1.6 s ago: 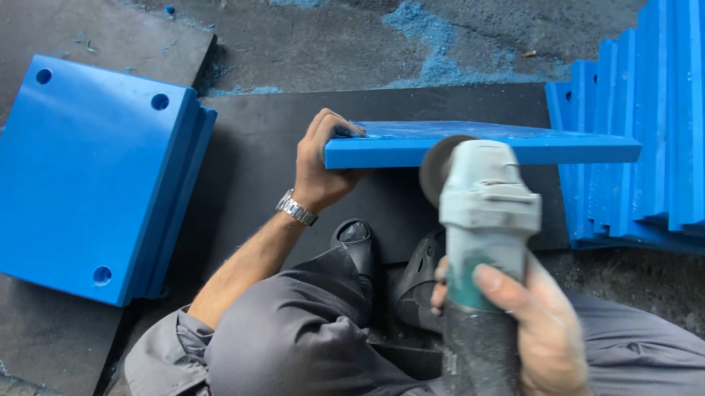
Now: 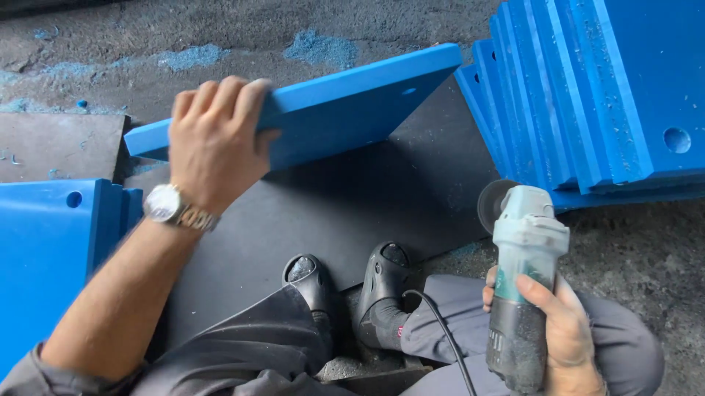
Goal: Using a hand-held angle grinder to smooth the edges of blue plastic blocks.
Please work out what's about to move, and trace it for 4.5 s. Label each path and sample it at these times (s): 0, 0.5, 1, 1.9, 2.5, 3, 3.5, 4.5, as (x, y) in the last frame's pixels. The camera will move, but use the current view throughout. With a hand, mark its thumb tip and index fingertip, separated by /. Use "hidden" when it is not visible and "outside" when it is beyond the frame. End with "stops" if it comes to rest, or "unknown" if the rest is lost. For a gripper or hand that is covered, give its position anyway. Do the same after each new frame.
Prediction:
blue plastic block: (314, 112) (276, 88) (306, 79) (283, 150) (289, 164) (295, 164) (292, 165) (279, 163)
angle grinder: (524, 280) (516, 279) (521, 273) (489, 269) (488, 241) (484, 197) (471, 199) (326, 220)
left hand: (277, 128)/(264, 83) (411, 20)/(405, 22) (208, 74)/(175, 37) (140, 190)/(152, 181) (126, 192)/(153, 180) stops
right hand: (526, 276)/(507, 257) (512, 276)/(498, 259) (511, 283)/(499, 255) (482, 292)/(478, 254) (472, 254)/(469, 224) (465, 208)/(468, 179) (444, 213)/(450, 190) (307, 246)/(323, 210)

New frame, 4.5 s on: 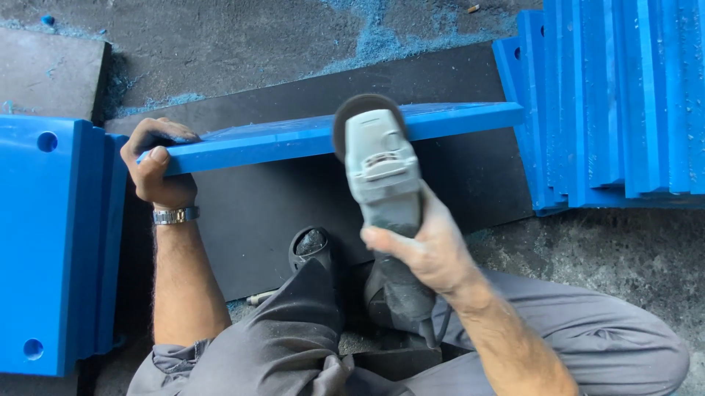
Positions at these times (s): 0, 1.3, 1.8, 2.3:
blue plastic block: (326, 134) (342, 141) (335, 144) (325, 140)
angle grinder: (391, 207) (296, 222) (272, 234) (275, 238)
left hand: (163, 153)/(186, 135) (116, 139)/(195, 140) (120, 129)/(182, 121) (121, 133)/(171, 111)
right hand: (373, 234)/(383, 195) (272, 257)/(291, 202) (245, 264)/(264, 216) (242, 267)/(267, 214)

